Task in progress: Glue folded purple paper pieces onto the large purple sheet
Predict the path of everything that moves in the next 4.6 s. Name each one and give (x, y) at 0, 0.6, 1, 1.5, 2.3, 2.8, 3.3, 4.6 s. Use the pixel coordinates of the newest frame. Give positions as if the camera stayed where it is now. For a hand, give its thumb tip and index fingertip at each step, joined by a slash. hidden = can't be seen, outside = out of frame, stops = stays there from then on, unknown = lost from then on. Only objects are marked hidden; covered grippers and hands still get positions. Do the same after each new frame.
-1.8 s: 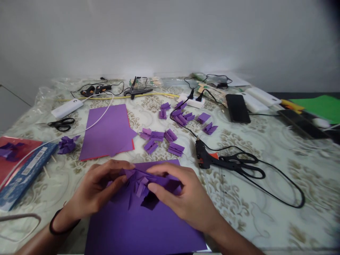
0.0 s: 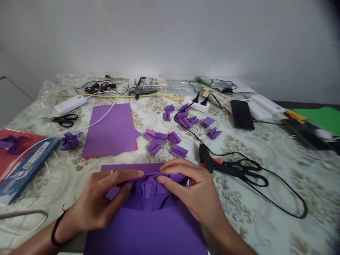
large folded purple paper piece: (150, 193) (149, 192) (149, 190) (148, 191) (144, 203) (143, 198) (139, 199) (140, 203)
small folded purple paper piece: (148, 186) (144, 176) (145, 171) (144, 172) (144, 176) (142, 167) (142, 168) (144, 169)
left hand: (128, 184)/(142, 175) (132, 168)/(139, 156) (141, 170)/(140, 169) (137, 167)/(132, 175) (141, 173)/(141, 167) (145, 177)/(142, 161) (139, 167)/(138, 156) (139, 173)/(140, 172)
right hand: (157, 175)/(158, 175) (156, 170)/(157, 170) (154, 168)/(154, 167) (153, 167)/(153, 167) (146, 177)/(152, 185) (147, 171)/(156, 180) (147, 170)/(158, 181) (147, 176)/(150, 171)

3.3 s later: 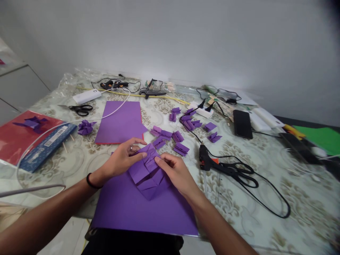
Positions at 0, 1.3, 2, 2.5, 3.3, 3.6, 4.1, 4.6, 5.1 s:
small folded purple paper piece: (149, 156) (151, 156) (153, 151) (148, 163) (150, 152) (150, 150) (150, 149) (151, 154) (150, 157)
left hand: (148, 154)/(147, 146) (147, 159)/(148, 159) (148, 159)/(150, 157) (145, 154)/(146, 149) (145, 150)/(143, 150) (139, 147)/(138, 149) (143, 147)/(140, 149) (147, 153)/(144, 153) (148, 154)/(145, 146)
right hand: (154, 157)/(162, 169) (154, 162)/(156, 159) (157, 156)/(156, 157) (155, 162)/(151, 164) (156, 154)/(158, 161) (159, 152)/(163, 160) (158, 153)/(161, 159) (155, 156)/(160, 158) (154, 161)/(154, 152)

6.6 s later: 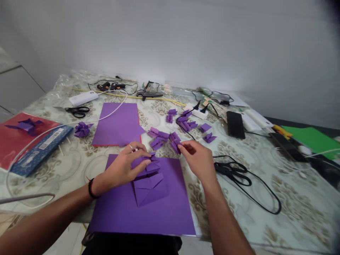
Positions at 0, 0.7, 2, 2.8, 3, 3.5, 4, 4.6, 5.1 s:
small folded purple paper piece: (177, 147) (150, 153) (173, 147) (152, 155) (152, 156) (147, 159) (147, 161) (152, 157) (152, 154)
left hand: (148, 161)/(151, 159) (140, 154)/(133, 161) (150, 165)/(154, 165) (144, 171)/(152, 172) (143, 172)/(152, 172) (145, 171)/(154, 171) (142, 172)/(153, 171) (150, 167)/(151, 162) (149, 167)/(155, 161)
right hand: (178, 146)/(179, 148) (156, 156)/(162, 161) (169, 148)/(171, 140) (154, 152)/(157, 151) (154, 152)/(157, 152) (150, 155)/(150, 152) (150, 156)/(149, 154) (151, 157)/(150, 155) (162, 149)/(156, 144)

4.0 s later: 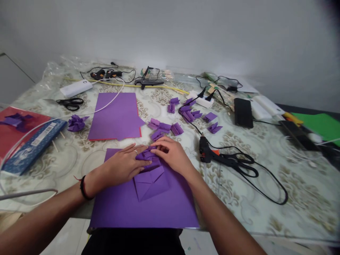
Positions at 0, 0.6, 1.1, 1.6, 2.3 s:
small folded purple paper piece: (146, 154) (152, 150) (152, 147) (149, 149) (148, 148)
small folded purple paper piece: (157, 135) (157, 135) (156, 135) (160, 152) (150, 160)
left hand: (142, 166)/(154, 164) (150, 160)/(151, 155) (150, 160)/(155, 154) (151, 162)/(155, 155) (150, 168)/(154, 155)
right hand: (150, 149)/(149, 147) (151, 150)/(150, 148) (163, 141)/(156, 137) (168, 154)/(165, 156) (154, 161)/(151, 165)

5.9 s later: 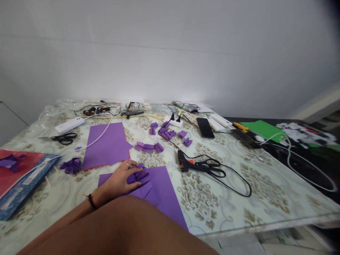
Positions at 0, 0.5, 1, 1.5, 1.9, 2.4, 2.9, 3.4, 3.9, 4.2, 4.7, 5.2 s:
small folded purple paper piece: hidden hidden (138, 171) (138, 171) (138, 171) (138, 171) (138, 171) (138, 171) (138, 168) (142, 167) (137, 156) (137, 156)
small folded purple paper piece: (140, 167) (139, 165) (125, 156) (134, 157) (127, 154) (131, 156) (139, 155) (135, 141) stops
small folded purple paper piece: (142, 177) (142, 177) (142, 177) (144, 181) (148, 174) (150, 163) (149, 159) (151, 158) stops
small folded purple paper piece: (139, 146) (139, 146) (139, 146) (139, 146) (139, 146) (139, 146) (139, 146) (139, 137) stops
left hand: (140, 183)/(143, 171) (134, 180)/(140, 165) (128, 172)/(134, 162) (132, 174)/(136, 167) (129, 167)/(134, 160) (135, 174)/(139, 161) (138, 171)/(141, 161) (131, 154)/(133, 154) (137, 169)/(139, 165) (135, 163)/(136, 164) (132, 142)/(132, 138) (130, 141)/(131, 143)

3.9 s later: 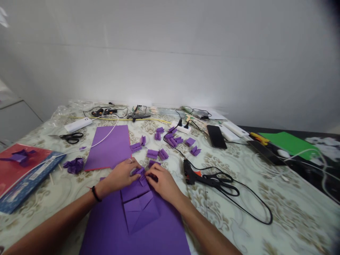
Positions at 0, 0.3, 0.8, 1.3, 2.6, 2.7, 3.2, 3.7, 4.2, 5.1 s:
small folded purple paper piece: (139, 174) (143, 173) (140, 161) stops
small folded purple paper piece: (154, 164) (154, 164) (156, 163) (155, 166) (145, 174) (145, 175) (144, 177) (143, 178) (147, 179) (146, 181)
left hand: (139, 174)/(141, 171) (137, 168)/(138, 169) (136, 145)/(136, 141) (134, 144)/(135, 146) (147, 178)/(147, 175) (147, 179)/(146, 174) (142, 172)/(139, 176) (140, 170)/(138, 178) (147, 182)/(147, 179) (145, 180)/(146, 175)
right hand: (148, 176)/(145, 176) (158, 164)/(156, 160) (161, 163)/(160, 164) (160, 166)/(157, 165) (152, 174)/(149, 173) (151, 175)/(149, 172) (152, 174)/(150, 172) (152, 179)/(147, 176) (156, 173)/(154, 177) (152, 173)/(153, 179)

